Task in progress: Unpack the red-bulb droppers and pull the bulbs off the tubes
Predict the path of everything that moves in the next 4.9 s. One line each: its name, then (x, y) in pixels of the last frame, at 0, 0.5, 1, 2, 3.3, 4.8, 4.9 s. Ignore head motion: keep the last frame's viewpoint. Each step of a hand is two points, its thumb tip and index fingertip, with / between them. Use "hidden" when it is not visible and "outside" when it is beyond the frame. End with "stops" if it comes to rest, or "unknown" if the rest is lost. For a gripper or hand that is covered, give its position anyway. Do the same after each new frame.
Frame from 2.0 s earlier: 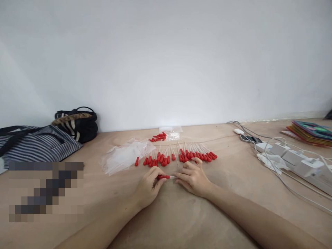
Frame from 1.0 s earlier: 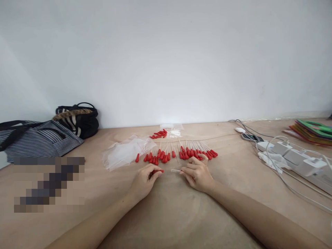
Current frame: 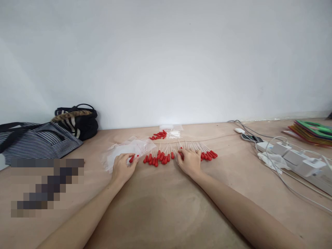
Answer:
red rubber bulb: hidden (181, 156) (175, 172) (169, 178) (131, 154) (130, 158) (130, 158)
clear dropper tube: hidden hidden (175, 162) (175, 177) (180, 158) (177, 156) (177, 156)
left hand: (137, 157)/(136, 156) (142, 160)/(143, 160) (167, 171)/(170, 174) (170, 179)/(173, 176) (130, 156)/(134, 152) (140, 160)/(142, 157) (144, 162)/(146, 159)
right hand: (179, 153)/(179, 154) (185, 159)/(183, 155) (179, 178)/(172, 181) (176, 177)/(176, 176) (183, 156)/(181, 158) (182, 149)/(185, 153) (182, 149)/(185, 153)

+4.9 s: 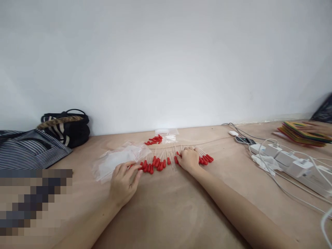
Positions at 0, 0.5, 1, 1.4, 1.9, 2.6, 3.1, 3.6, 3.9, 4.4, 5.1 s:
red rubber bulb: (176, 160) (173, 181) (161, 188) (164, 187) (166, 189) (118, 160) (117, 166) stops
clear dropper tube: hidden (166, 167) (171, 185) (171, 186) (172, 189) (174, 163) (174, 164) (174, 164) (174, 164) hidden hidden
clear dropper tube: hidden hidden hidden hidden hidden hidden hidden hidden hidden (166, 169) (172, 184)
left hand: (139, 171)/(141, 167) (172, 175)/(174, 174) (163, 190)/(166, 187) (166, 188)/(167, 188) (165, 186)/(164, 191) (119, 162)/(121, 157) (125, 164)/(123, 163) (135, 166)/(136, 165) (155, 178)/(158, 178) (167, 179)/(171, 188) (168, 185)/(168, 184)
right hand: (179, 154)/(181, 158) (175, 184)/(177, 186) (170, 188)/(168, 185) (171, 187)/(172, 187) (174, 187)/(177, 191) (175, 157)/(174, 161) (170, 159)/(173, 163) (182, 159)/(186, 160) (186, 156)/(188, 161) (167, 192)/(167, 190) (174, 183)/(172, 183)

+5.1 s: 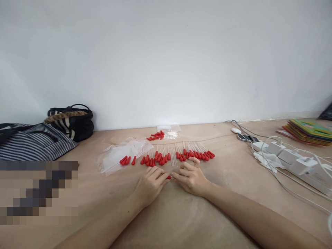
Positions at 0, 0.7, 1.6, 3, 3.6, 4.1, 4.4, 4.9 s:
red rubber bulb: (168, 178) (168, 178) (126, 160) (129, 162) (129, 162) (129, 162) (129, 162) hidden
clear dropper tube: (173, 178) (173, 179) (174, 158) hidden hidden hidden hidden hidden
red rubber bulb: hidden hidden hidden (170, 170) (168, 177) (169, 178) (159, 174) (144, 155)
clear dropper tube: hidden hidden hidden (171, 160) (174, 177) (175, 179) (184, 171) (177, 157)
left hand: (169, 179)/(170, 177) (166, 176)/(165, 181) (133, 157)/(130, 156) (166, 171)/(171, 178) (169, 177)/(171, 178) (169, 178)/(169, 182) (160, 173)/(162, 176) (143, 158)/(144, 153)
right hand: (175, 177)/(173, 176) (175, 180)/(174, 181) (176, 154)/(174, 155) (173, 176)/(169, 174) (174, 178)/(172, 173) (174, 178)/(178, 181) (185, 170)/(183, 173) (179, 152)/(177, 149)

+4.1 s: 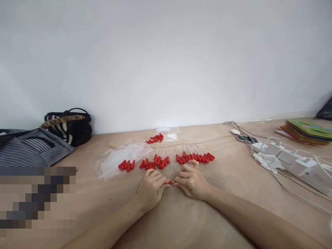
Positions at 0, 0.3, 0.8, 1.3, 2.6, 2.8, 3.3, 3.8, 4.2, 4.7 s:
red rubber bulb: (169, 183) (159, 178) (143, 159) (125, 164) hidden hidden hidden hidden hidden hidden
clear dropper tube: (175, 183) (184, 174) (177, 160) (174, 161) hidden hidden hidden hidden hidden hidden
red rubber bulb: hidden hidden hidden hidden (166, 179) (162, 181) (167, 184) (168, 184) (160, 180) (125, 160)
clear dropper tube: hidden hidden hidden hidden (164, 162) (175, 172) (174, 183) (174, 183) (177, 179) (177, 161)
left hand: (169, 182)/(169, 186) (160, 177)/(161, 180) (142, 162)/(143, 157) (130, 161)/(127, 159) (168, 174)/(171, 181) (167, 181)/(167, 182) (169, 183)/(167, 187) (166, 183)/(166, 189) (160, 180)/(162, 183) (128, 161)/(126, 156)
right hand: (174, 182)/(178, 185) (185, 174)/(183, 176) (178, 155)/(177, 151) (174, 151)/(176, 151) (172, 187)/(167, 188) (179, 178)/(173, 177) (176, 182)/(177, 184) (176, 182)/(180, 185) (180, 180)/(180, 182) (180, 157)/(179, 158)

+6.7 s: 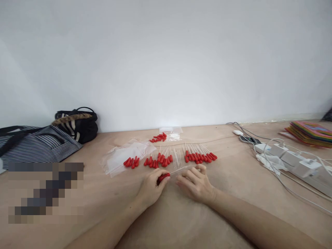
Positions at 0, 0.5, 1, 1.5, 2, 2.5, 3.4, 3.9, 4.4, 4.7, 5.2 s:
red rubber bulb: (164, 177) (170, 183) (167, 177) (130, 161) (126, 159) (123, 162) stops
clear dropper tube: (179, 170) (177, 183) (186, 169) (180, 158) (179, 158) (179, 159) hidden hidden hidden hidden hidden
red rubber bulb: hidden hidden hidden hidden hidden (184, 159) (172, 176) (168, 181) (169, 182) (168, 182) (155, 174)
clear dropper tube: hidden hidden hidden hidden hidden (183, 150) (173, 162) (176, 180) (176, 181) (176, 181) (180, 172)
left hand: (169, 177)/(170, 177) (170, 183)/(171, 186) (164, 177)/(167, 178) (136, 160)/(135, 154) (130, 158)/(128, 155) (164, 182)/(167, 181) (173, 174)/(176, 175) (169, 182)/(173, 180) (167, 182)/(168, 188) (166, 181)/(167, 188) (157, 173)/(158, 175)
right hand: (178, 180)/(177, 178) (180, 181)/(184, 183) (190, 170)/(190, 173) (183, 156)/(181, 152) (180, 152)/(180, 152) (187, 161)/(189, 158) (176, 183)/(174, 182) (178, 178)/(176, 176) (178, 181)/(180, 185) (178, 181)/(181, 184) (183, 173)/(182, 174)

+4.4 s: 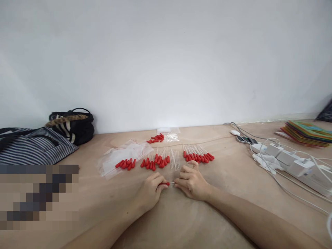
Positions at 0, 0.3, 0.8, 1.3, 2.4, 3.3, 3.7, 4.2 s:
red rubber bulb: (166, 184) (166, 183) (152, 176) (132, 163) hidden hidden hidden hidden
clear dropper tube: (173, 183) (173, 183) (177, 173) (179, 158) (179, 159) (179, 159) hidden hidden
red-bulb dropper: hidden hidden hidden hidden hidden (186, 156) (173, 171) (170, 176)
left hand: (164, 183)/(165, 189) (164, 183)/(164, 190) (154, 175)/(155, 177) (134, 160)/(136, 156) (140, 166)/(141, 162) (154, 177)/(156, 177) (168, 177)/(169, 179) (168, 181)/(166, 181)
right hand: (175, 183)/(178, 186) (175, 183)/(178, 185) (180, 175)/(180, 175) (182, 155)/(181, 152) (184, 156)/(187, 155) (189, 154)/(191, 159) (172, 178)/(176, 183) (181, 167)/(171, 165)

